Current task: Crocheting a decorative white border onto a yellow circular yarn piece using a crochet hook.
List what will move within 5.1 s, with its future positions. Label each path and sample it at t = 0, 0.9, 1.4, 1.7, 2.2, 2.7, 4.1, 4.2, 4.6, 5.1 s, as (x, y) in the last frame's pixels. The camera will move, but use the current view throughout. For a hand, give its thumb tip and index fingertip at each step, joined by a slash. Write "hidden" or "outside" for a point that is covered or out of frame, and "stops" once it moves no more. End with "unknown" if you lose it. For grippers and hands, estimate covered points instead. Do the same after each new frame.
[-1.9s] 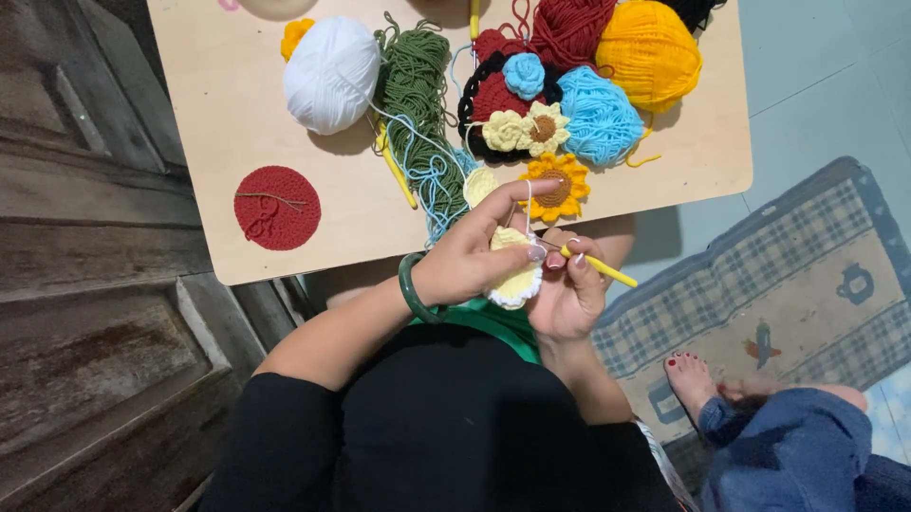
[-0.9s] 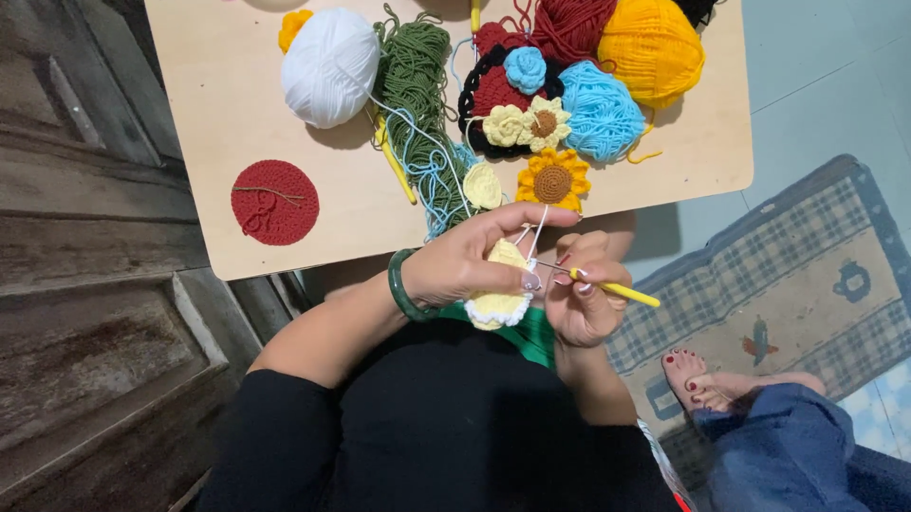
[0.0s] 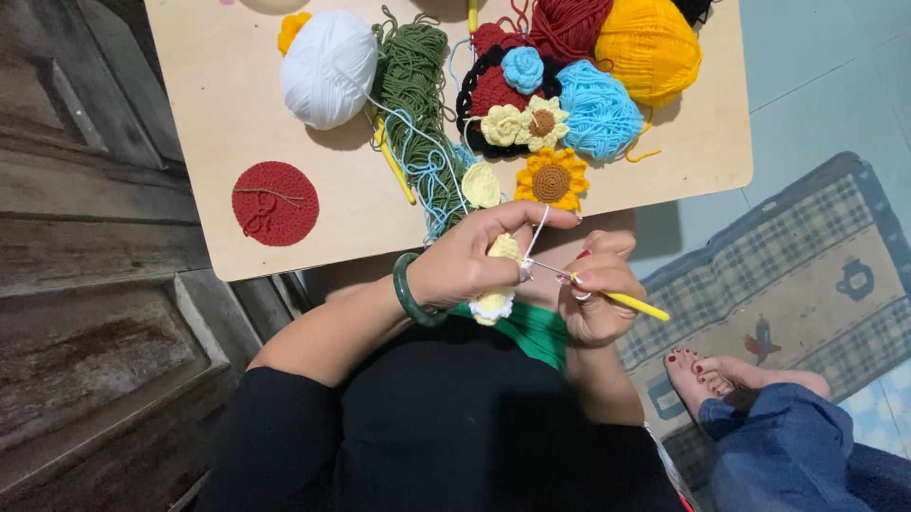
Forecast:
yellow-handled crochet hook: (612, 293) (617, 290) (612, 285) (610, 280) (605, 279) (607, 286) (624, 293) (622, 296) (635, 266) (612, 251)
pale yellow crochet circle with white border: (497, 283) (509, 277) (509, 275) (509, 277) (510, 277) (502, 282) (498, 270) (499, 270) (511, 273) (529, 253)
left hand: (525, 264)/(567, 209) (537, 256)/(563, 200) (535, 256)/(561, 188) (539, 259)/(563, 177) (538, 265)/(556, 177) (532, 277)/(566, 193) (513, 267)/(563, 224) (507, 266)/(558, 225) (530, 273)/(583, 227) (555, 247)/(572, 183)
right hand: (582, 293)/(570, 286) (594, 285)/(581, 281) (586, 276)/(589, 269) (588, 272)/(590, 262) (585, 274)/(587, 263) (587, 286)/(584, 278) (585, 289)/(570, 276) (583, 296)/(571, 283) (617, 268)/(599, 266) (599, 248)/(600, 232)

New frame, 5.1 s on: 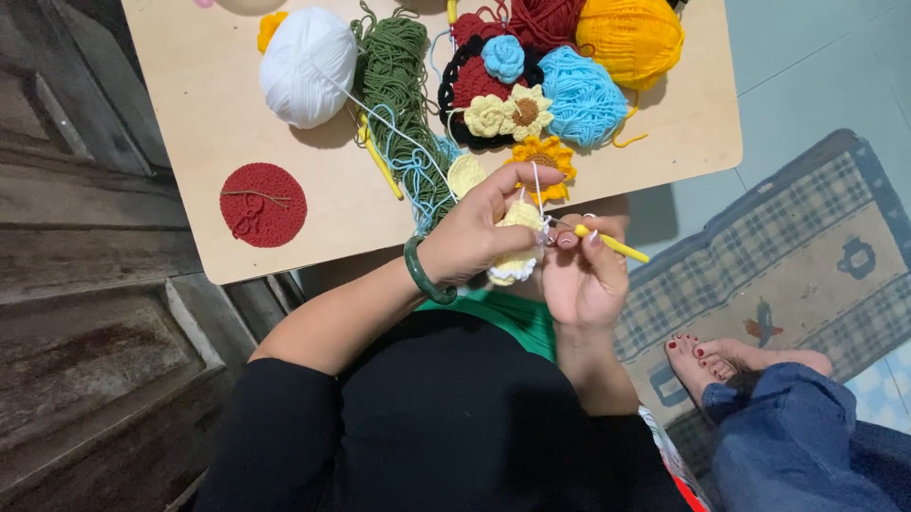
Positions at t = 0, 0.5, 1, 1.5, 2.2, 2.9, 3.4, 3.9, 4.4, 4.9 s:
yellow-handled crochet hook: (602, 239) (578, 284) (597, 267) (624, 250) (585, 264) (594, 257) (578, 283) (587, 290) (590, 274) (597, 271)
pale yellow crochet circle with white border: (518, 245) (524, 240) (522, 244) (553, 203) (534, 243) (534, 224) (530, 259) (525, 274) (521, 277) (513, 278)
left hand: (543, 238)/(557, 172) (545, 229)/(553, 154) (539, 245)/(532, 172) (459, 207)/(462, 193) (545, 275)/(556, 205) (526, 252)/(524, 214) (547, 242)/(531, 165) (544, 248)/(550, 178) (545, 259)/(542, 180) (543, 255)/(547, 178)
right hand: (589, 237)/(589, 221) (553, 271)/(557, 252) (570, 251)/(563, 240) (603, 231)/(599, 222) (562, 242)/(556, 230) (571, 236)/(565, 226) (555, 277)/(548, 269) (567, 291)/(560, 271) (568, 286)/(572, 269) (593, 284)/(585, 270)

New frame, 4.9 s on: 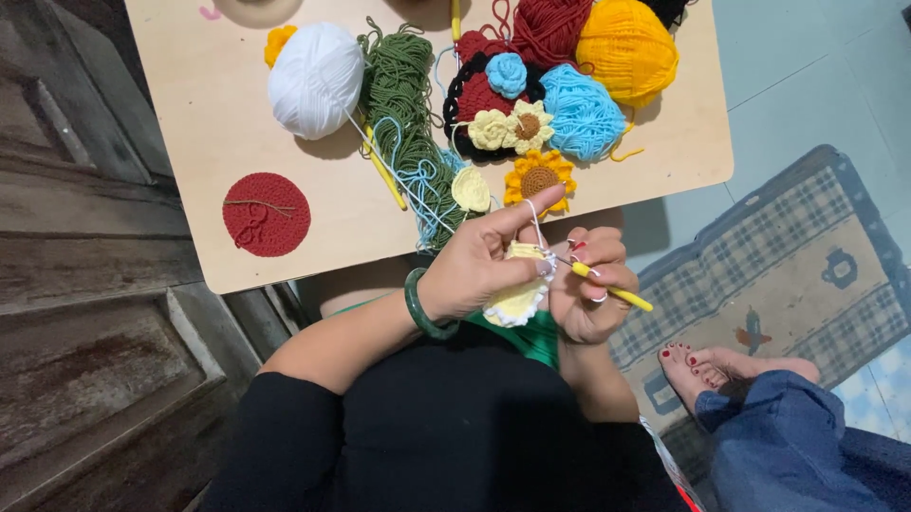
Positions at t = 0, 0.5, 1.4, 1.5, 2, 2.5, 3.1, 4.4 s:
yellow-handled crochet hook: (601, 282) (612, 285) (568, 304) (583, 301) (606, 292) (608, 280) (602, 289) (601, 283)
left hand: (548, 266)/(552, 191) (539, 270)/(557, 202) (554, 267)/(570, 203) (557, 278)/(576, 212) (533, 272)/(560, 210) (529, 270)/(566, 223) (553, 272)/(581, 221) (547, 273)/(566, 209)
right hand: (597, 295)/(588, 281) (610, 296)/(595, 285) (543, 282)/(550, 295) (553, 284)/(568, 299) (598, 300)/(593, 291) (615, 283)/(599, 275) (588, 293)/(588, 278) (591, 290)/(583, 278)

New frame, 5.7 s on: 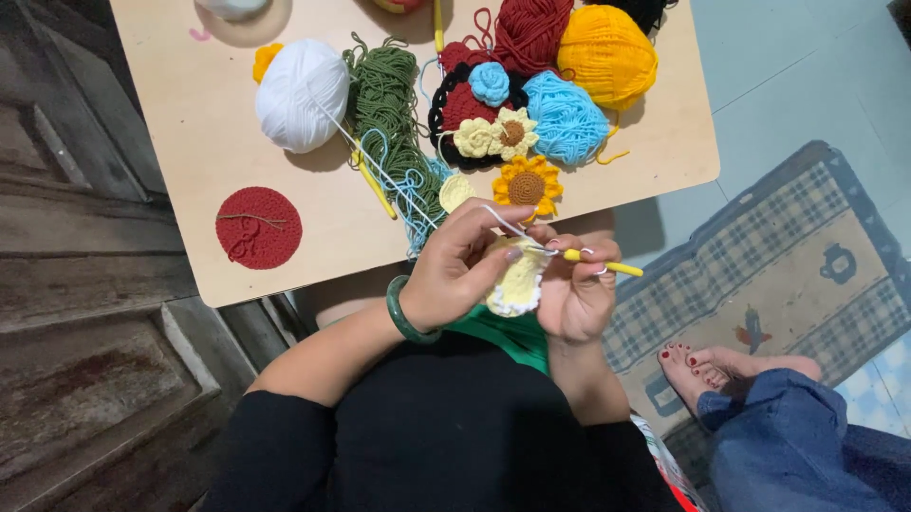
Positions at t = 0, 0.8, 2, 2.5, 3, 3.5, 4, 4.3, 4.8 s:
yellow-handled crochet hook: (592, 260) (591, 254) (583, 232) (581, 235) (578, 241) (585, 252) (601, 264) (604, 281) (588, 315)
pale yellow crochet circle with white border: (517, 277) (516, 276) (505, 256) (506, 243) (497, 246) (495, 253) (488, 263) (486, 261) (495, 267)
left hand: (514, 249)/(525, 208) (504, 241)/(515, 198) (508, 232)/(503, 171) (515, 241)/(506, 177) (512, 243)/(502, 164) (513, 253)/(493, 158) (509, 255)/(492, 147) (510, 255)/(496, 151) (518, 257)/(496, 157)
right hand: (596, 266)/(584, 259) (595, 256)/(580, 249) (589, 227)/(574, 219) (588, 229)/(575, 220) (582, 239)/(567, 231) (584, 254)/(566, 248) (595, 268)/(574, 260) (588, 287)/(566, 277) (562, 310)/(549, 288)

